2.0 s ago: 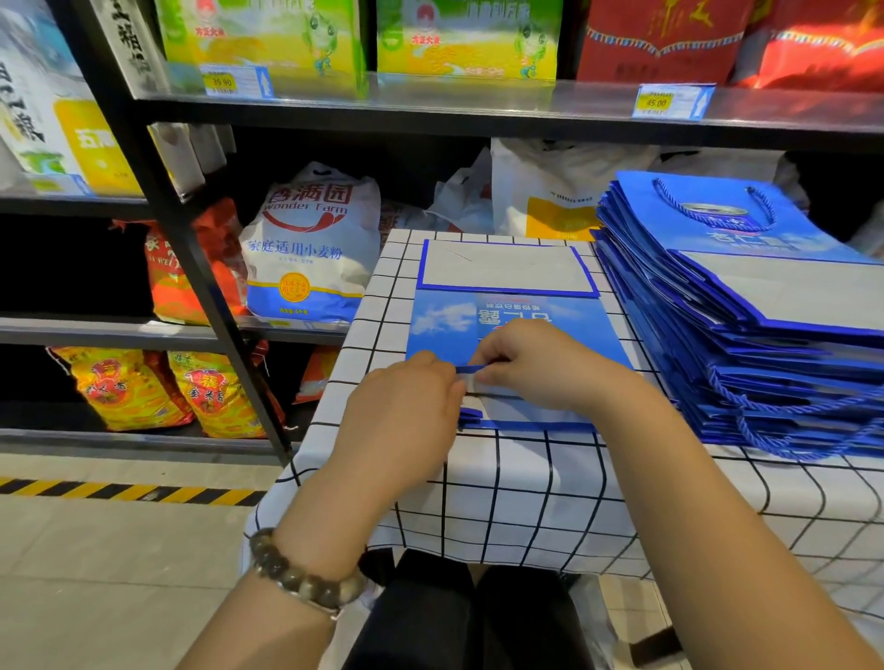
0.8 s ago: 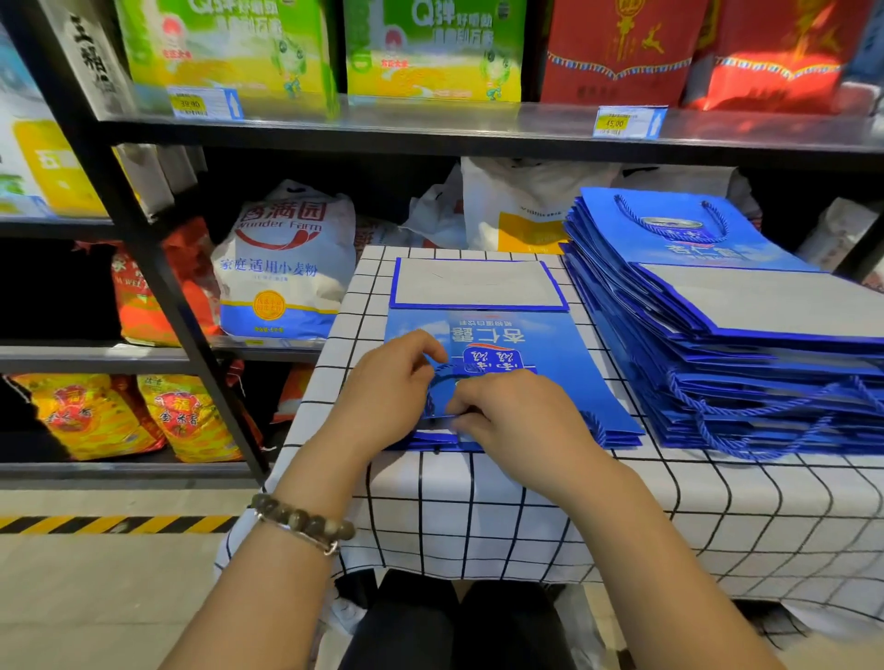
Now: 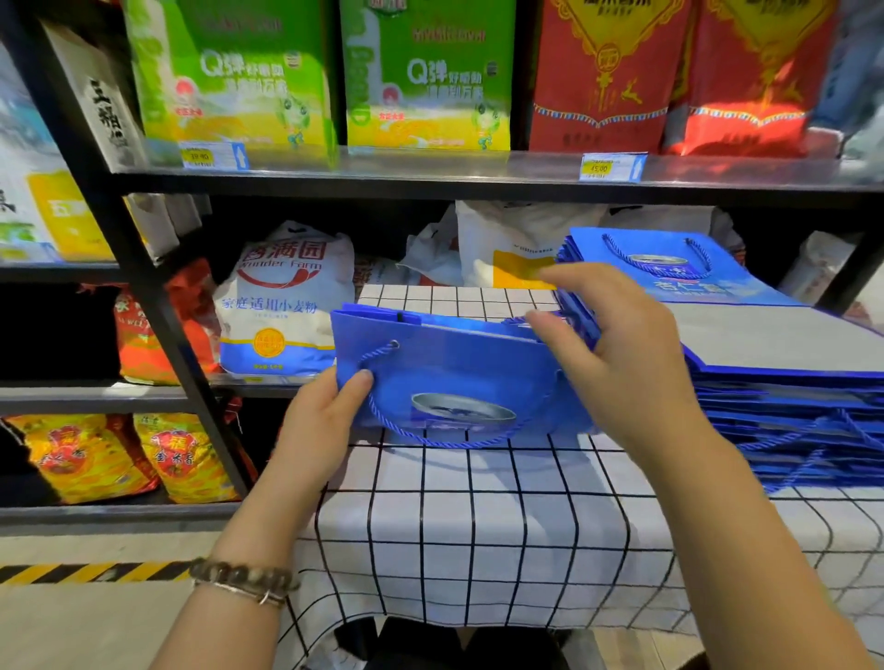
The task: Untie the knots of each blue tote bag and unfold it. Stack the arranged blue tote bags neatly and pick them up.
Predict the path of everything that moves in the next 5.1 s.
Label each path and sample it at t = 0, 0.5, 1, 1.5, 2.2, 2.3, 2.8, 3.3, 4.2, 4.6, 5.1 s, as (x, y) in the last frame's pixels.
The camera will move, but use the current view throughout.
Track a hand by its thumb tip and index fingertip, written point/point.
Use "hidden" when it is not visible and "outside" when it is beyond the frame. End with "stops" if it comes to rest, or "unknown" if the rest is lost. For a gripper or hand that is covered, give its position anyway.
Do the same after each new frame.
blue tote bag with rope handles: (463, 387) (449, 330) (423, 224) (486, 292) (713, 258) (719, 265) (722, 307) (704, 311) (700, 334) (698, 334) (687, 330)
stack of blue tote bags: (746, 352) (746, 352) (746, 352) (746, 352) (746, 352) (746, 352) (746, 352) (746, 352) (736, 305) (734, 309) (722, 302)
left hand: (366, 365)/(387, 372) (319, 296)/(340, 322) (314, 263)/(293, 231) (419, 271)/(353, 166) (642, 233)/(602, 198) (654, 237)/(609, 210) (654, 282)/(599, 266) (720, 306)/(663, 312) (622, 312)/(588, 334) (630, 309)/(606, 344) (642, 286)/(613, 336)
right hand: (527, 310)/(530, 264) (533, 332)/(547, 314) (516, 289)/(552, 244) (553, 270)/(602, 187) (775, 241)/(807, 207) (776, 250)/(808, 223) (774, 291)/(804, 269) (726, 287)/(725, 284) (750, 294)/(765, 323) (742, 302)/(743, 338) (732, 300)/(732, 342)

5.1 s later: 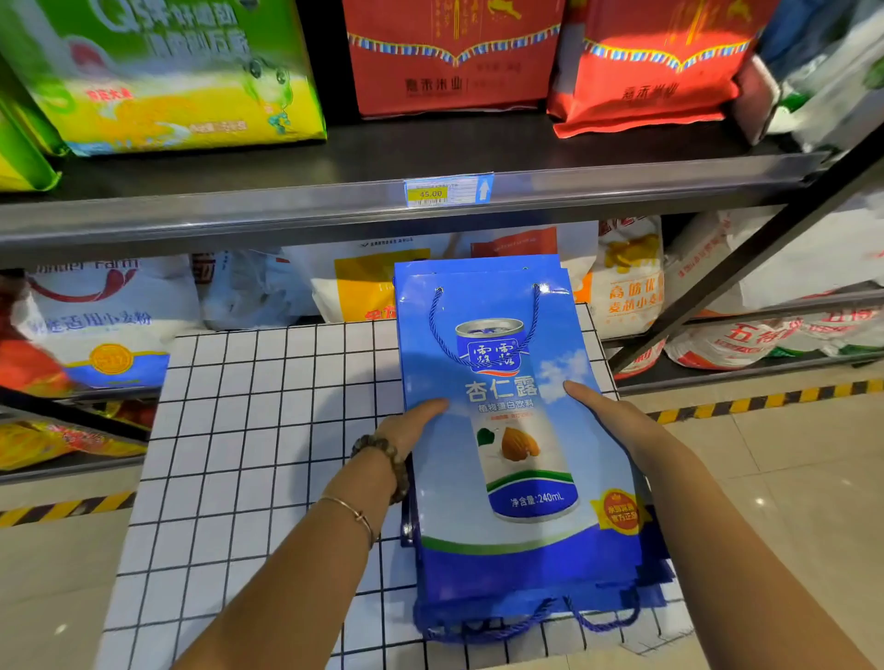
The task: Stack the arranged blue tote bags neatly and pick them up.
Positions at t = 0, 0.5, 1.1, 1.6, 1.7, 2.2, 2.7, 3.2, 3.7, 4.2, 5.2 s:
blue tote bag with rope handles: (508, 421) (503, 442) (433, 462) (231, 513) (142, 551) outside outside outside outside outside outside
stack of blue tote bags: (511, 460) (503, 476) (416, 507) (163, 624) outside outside outside outside outside outside outside
left hand: (459, 392)/(442, 415) (437, 429)/(436, 415) (356, 445)/(357, 426) (99, 512)/(130, 490) outside/(20, 527) outside unknown
right hand: (561, 385)/(561, 410) (552, 401)/(549, 423) (504, 418)/(497, 414) (318, 433)/(315, 430) (231, 446)/(236, 444) outside outside outside outside outside outside

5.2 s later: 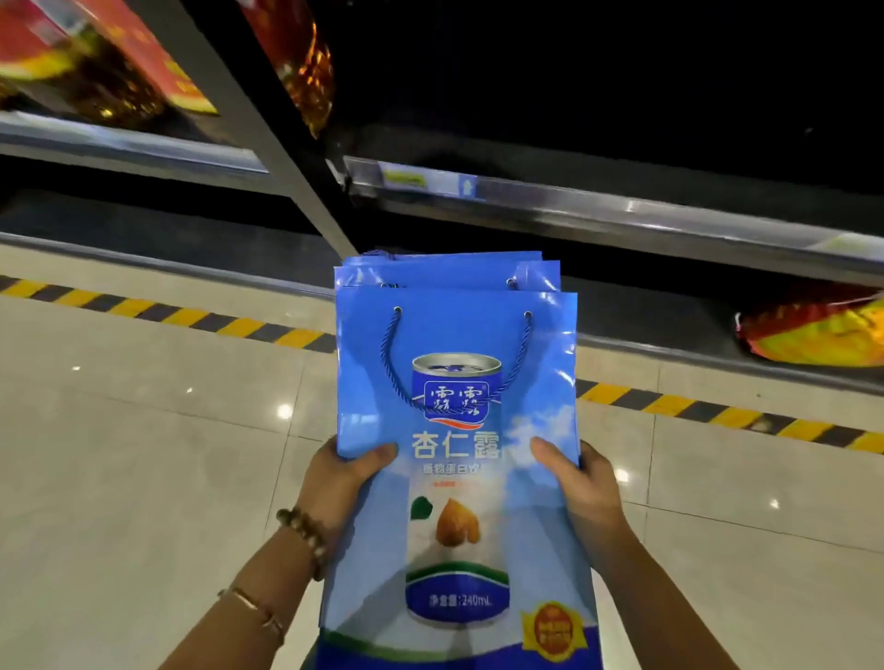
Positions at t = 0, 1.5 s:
blue tote bag with rope handles: (456, 490) (507, 243)
stack of blue tote bags: (456, 497) (503, 282)
left hand: (402, 449)/(393, 434) (485, 223)/(473, 210)
right hand: (524, 443)/(526, 435) (532, 232)/(553, 241)

